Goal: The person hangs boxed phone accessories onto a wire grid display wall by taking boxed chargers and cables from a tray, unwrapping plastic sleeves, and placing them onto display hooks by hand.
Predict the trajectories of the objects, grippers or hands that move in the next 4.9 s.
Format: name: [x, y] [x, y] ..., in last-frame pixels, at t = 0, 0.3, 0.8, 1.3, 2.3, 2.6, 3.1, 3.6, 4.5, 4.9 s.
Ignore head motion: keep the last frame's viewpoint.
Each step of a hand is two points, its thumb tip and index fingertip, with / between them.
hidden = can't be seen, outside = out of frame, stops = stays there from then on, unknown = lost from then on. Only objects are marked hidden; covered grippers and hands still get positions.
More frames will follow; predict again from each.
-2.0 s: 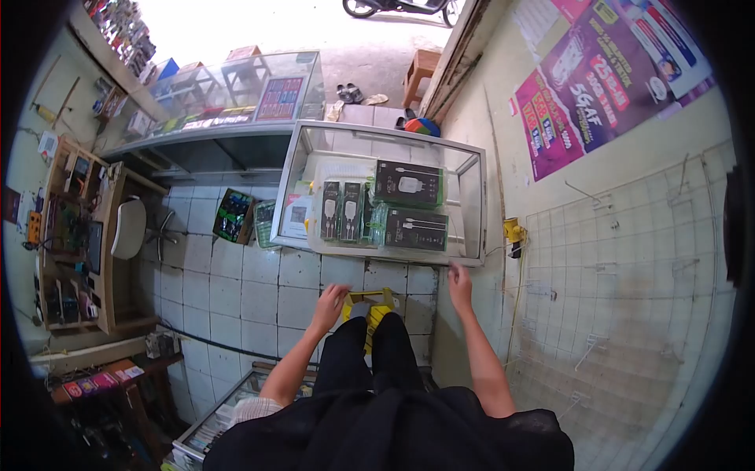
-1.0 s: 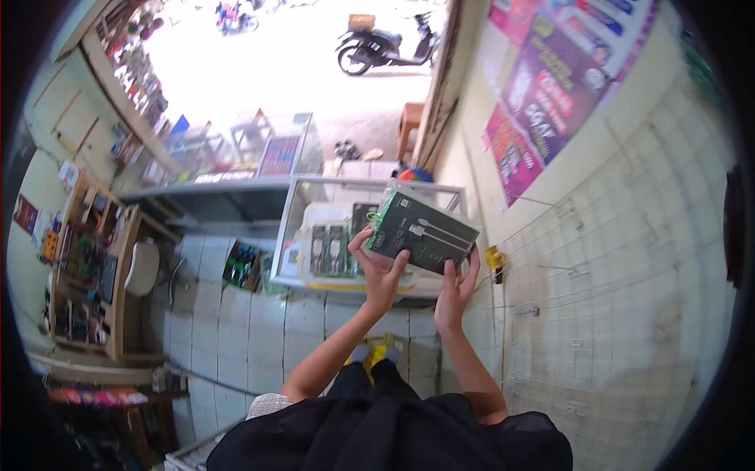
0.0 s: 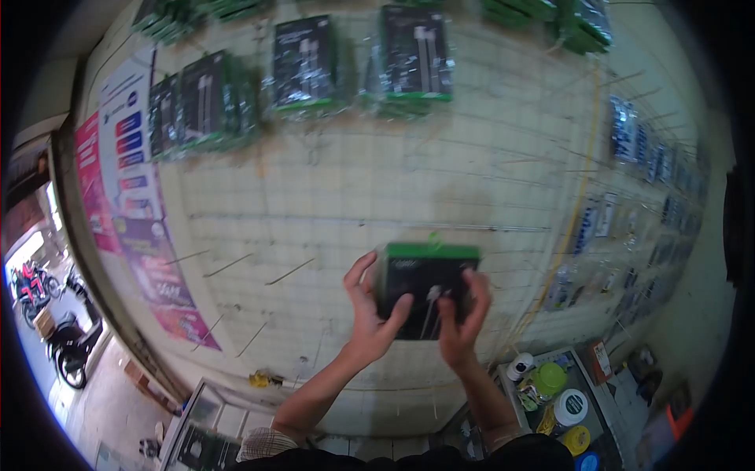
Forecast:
black and green cable box: [429, 292] [573, 137] [565, 100] [501, 123] hidden hidden hidden hidden [499, 117] [499, 117]
black and green cable box: [226, 460] [226, 460] [226, 460] [226, 460] [226, 460] [226, 460] [226, 460] [220, 456] [250, 321] [463, 257]
left hand: [408, 297]/[361, 249] [556, 170]/[558, 113] [560, 108]/[552, 66] [494, 133]/[489, 100] outside outside outside [227, 470]/outside [208, 288]/[190, 256] [448, 227]/[422, 168]
right hand: [441, 298]/[466, 270] [594, 131]/[602, 104] [577, 86]/[580, 66] [508, 112]/[517, 93] [368, 462]/[363, 466] [295, 455]/[293, 457] [236, 448]/[231, 438] [234, 455]/[225, 448] [246, 294]/[253, 228] [489, 244]/[502, 200]

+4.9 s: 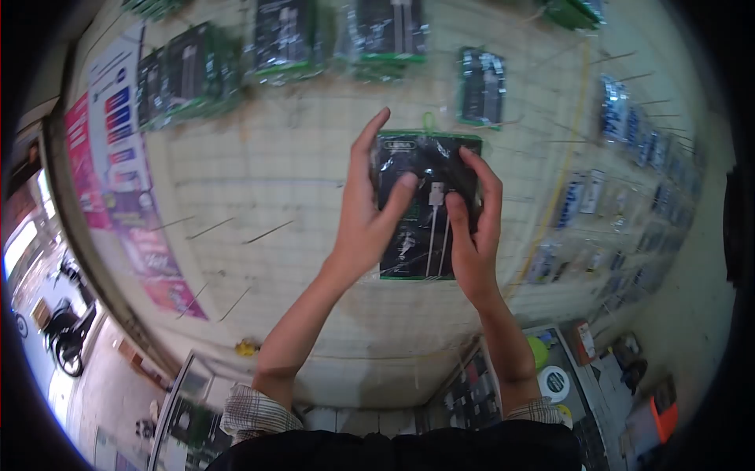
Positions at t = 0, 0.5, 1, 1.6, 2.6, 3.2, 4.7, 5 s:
black and green cable box: [425, 206] [559, 73] [520, 72] [482, 84] stops
black and green cable box: hidden hidden hidden hidden [225, 434] [223, 433] [243, 319] [313, 287]
left hand: [409, 175]/[385, 118] [550, 92]/[533, 35] [516, 83]/[507, 46] [469, 122]/[465, 84] outside [223, 454]/[210, 458] [226, 328]/[205, 291] [288, 290]/[270, 246]
right hand: [452, 194]/[466, 151] [584, 58]/[586, 42] [539, 53]/[541, 41] [528, 84]/[536, 68] [353, 413]/[352, 409] [228, 426]/[206, 412] [240, 303]/[241, 263] [326, 286]/[325, 251]

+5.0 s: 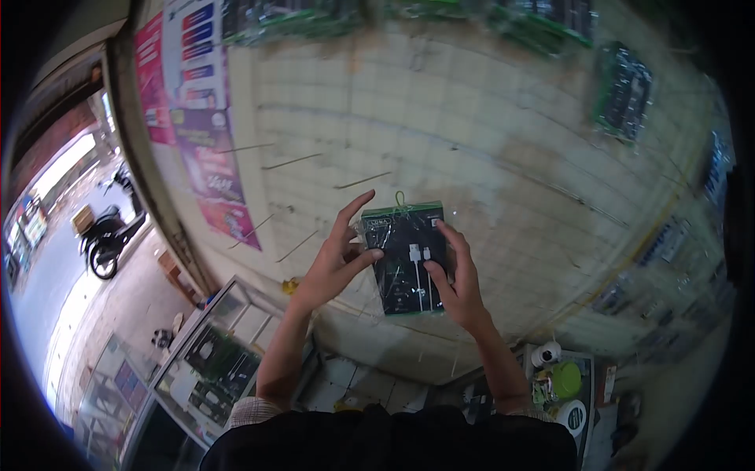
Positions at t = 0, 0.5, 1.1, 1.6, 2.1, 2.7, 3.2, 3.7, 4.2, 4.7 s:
black and green cable box: [408, 259] [632, 232] [696, 94] [639, 94] [630, 88] stops
black and green cable box: [238, 373] [238, 373] [238, 373] [238, 373] [238, 373] [238, 373] [238, 373] [236, 373] [226, 369] [302, 285]
left hand: [379, 257]/[370, 200] [600, 261]/[606, 180] [690, 105]/[683, 59] [631, 110]/[628, 68] [615, 161]/[625, 117] [263, 460]/[260, 454] [237, 430]/[231, 424] [240, 390]/[226, 393] [220, 383]/[193, 387] [291, 286]/[249, 255]
right hand: [426, 263]/[437, 223] [657, 243]/[665, 216] unknown

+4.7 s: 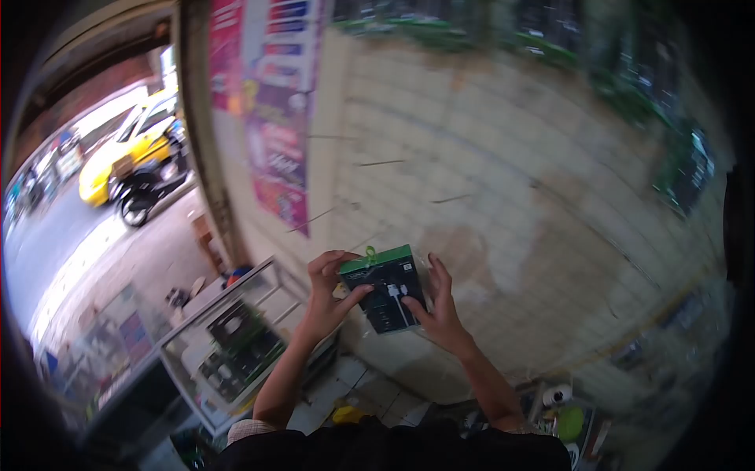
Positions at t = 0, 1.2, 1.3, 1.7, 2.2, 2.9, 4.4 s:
black and green cable box: [386, 290] hidden hidden [694, 171] stops

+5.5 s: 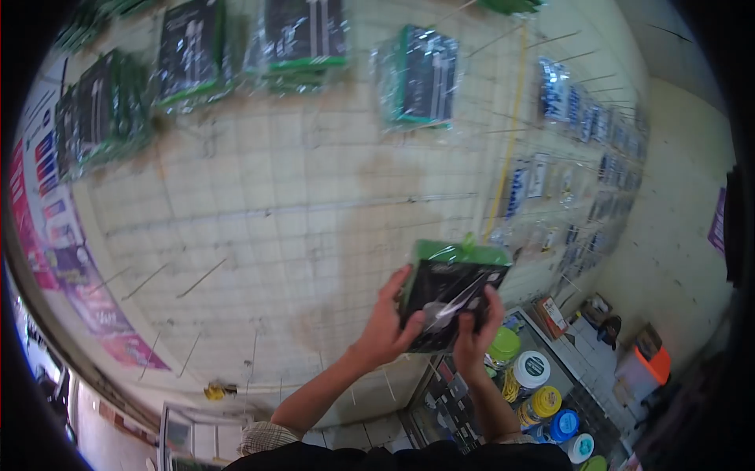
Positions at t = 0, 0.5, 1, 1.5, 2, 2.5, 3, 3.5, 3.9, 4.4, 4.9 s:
black and green charger box: [453, 297] [553, 80] [524, 71] [476, 95] stops
black and green charger box: hidden hidden hidden hidden hidden outside outside outside outside [156, 448] [247, 358]
left hand: [421, 312]/[394, 264] [527, 129]/[515, 69] [508, 101]/[491, 60] [464, 131]/[461, 95] [473, 193]/[467, 153] [267, 425]/[263, 412] outside outside outside [156, 462]/outside [237, 366]/[196, 342]
right hand: [459, 315]/[481, 289] [570, 76]/[574, 56] [536, 62]/[542, 46] [475, 97]/[486, 75] [477, 158]/[485, 127] [358, 450]/[346, 454] [321, 450]/[318, 449] [196, 456]/[192, 451] [194, 470]/[191, 460] [191, 440]/[189, 432] [277, 372]/[287, 317]

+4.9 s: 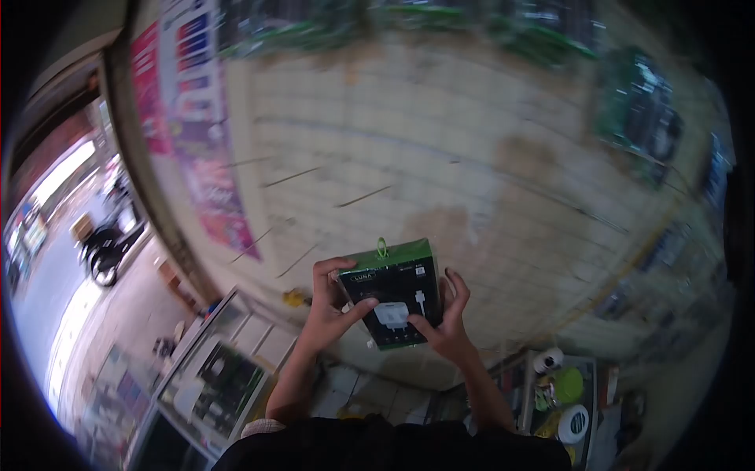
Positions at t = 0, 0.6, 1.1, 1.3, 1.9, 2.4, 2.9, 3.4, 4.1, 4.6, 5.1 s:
black and green charger box: [392, 297] [707, 276] hidden [717, 149] [678, 145] [683, 154] hidden hidden hidden hidden hidden
black and green charger box: hidden hidden hidden hidden hidden hidden [220, 366] [220, 366] [219, 366] [217, 364] [207, 352]
left hand: [373, 300]/[341, 259] [665, 294]/[685, 234] [703, 174]/[705, 134] [696, 161]/[696, 123] [653, 185]/[669, 151] [627, 262]/[652, 230] [307, 386]/[308, 374] [239, 447]/[235, 441] [220, 384]/[219, 393] [214, 376]/[212, 389] [195, 363]/[181, 365]
right hand: [408, 320]/[445, 272] [700, 289]/[720, 278] unknown

